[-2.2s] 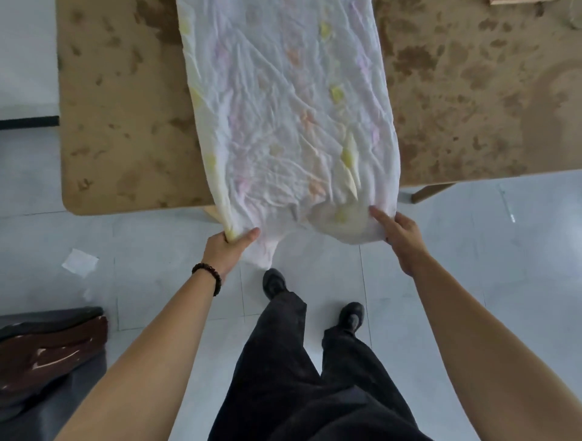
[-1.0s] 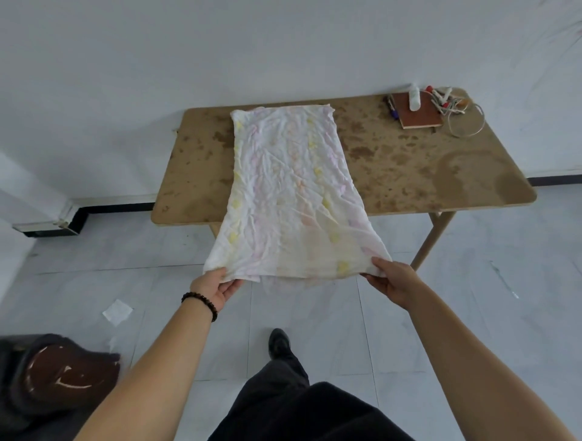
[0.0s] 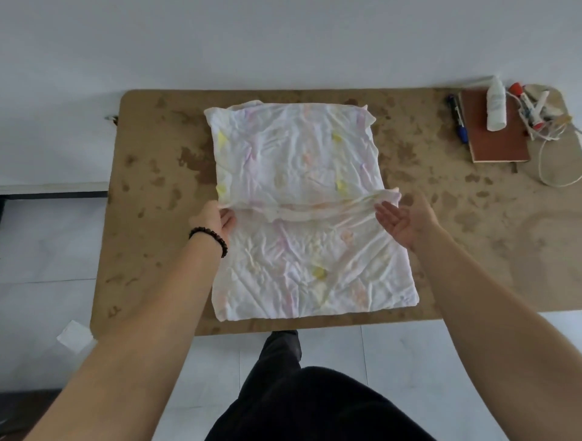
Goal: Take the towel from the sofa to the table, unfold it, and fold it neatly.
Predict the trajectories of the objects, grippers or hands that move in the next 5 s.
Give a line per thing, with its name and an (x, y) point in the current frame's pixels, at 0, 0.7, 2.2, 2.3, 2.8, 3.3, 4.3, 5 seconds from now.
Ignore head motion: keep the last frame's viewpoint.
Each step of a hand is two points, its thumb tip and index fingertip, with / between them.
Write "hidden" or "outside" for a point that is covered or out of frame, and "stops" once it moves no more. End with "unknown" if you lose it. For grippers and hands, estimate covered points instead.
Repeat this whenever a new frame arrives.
white towel with pastel pattern: (305, 211) (300, 200) (308, 240) (315, 261) (344, 350) (322, 265) (304, 225) (307, 231)
left hand: (219, 206)/(224, 204) (294, 229)/(283, 199) (264, 355)/(272, 334) (261, 370)/(268, 352) outside/(256, 415) (249, 224)/(227, 233) (284, 204)/(271, 181) (283, 255)/(262, 231)
right hand: (400, 196)/(390, 200) (338, 234)/(358, 204) (391, 338)/(381, 322) (405, 355)/(394, 335) (461, 397)/(461, 394) (408, 219)/(415, 231) (315, 200)/(318, 178) (318, 261)/(325, 228)

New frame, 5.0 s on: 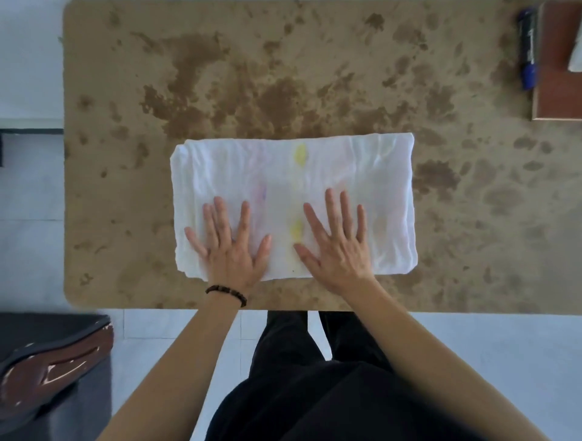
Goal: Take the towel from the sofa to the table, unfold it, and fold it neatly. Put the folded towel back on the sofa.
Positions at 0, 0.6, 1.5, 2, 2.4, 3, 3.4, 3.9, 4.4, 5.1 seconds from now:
white towel with pastel pattern: (294, 207) (296, 208) (341, 214) (294, 212) (280, 221) (268, 219) (270, 211) (270, 215) (274, 219) (233, 386)
left hand: (263, 235)/(240, 204) (323, 223)/(299, 183) (364, 228)/(343, 189) (213, 203)/(221, 200) (206, 203)/(217, 222) (222, 200)/(207, 206) (248, 183)/(238, 154) (267, 240)/(247, 205) (247, 211)/(237, 221) (132, 433)/(129, 400)
right hand: (304, 243)/(317, 204) (380, 213)/(399, 216) (440, 215)/(421, 202) (310, 225)/(317, 166) (283, 220)/(273, 198) (279, 254)/(280, 204) (287, 194)/(287, 156) (284, 274)/(294, 208) (302, 214)/(314, 211) (297, 350)/(292, 290)

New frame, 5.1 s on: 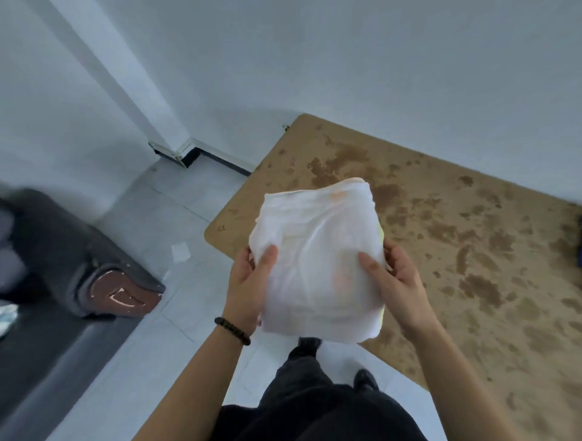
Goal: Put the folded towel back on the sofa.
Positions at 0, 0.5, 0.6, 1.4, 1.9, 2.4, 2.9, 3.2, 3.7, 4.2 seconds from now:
white towel with pastel pattern: (318, 262) outside outside outside outside hidden outside outside outside outside
left hand: (273, 249)/(273, 242) outside outside outside unknown
right hand: (360, 254)/(366, 237) outside/(85, 415) outside outside outside outside outside outside outside outside

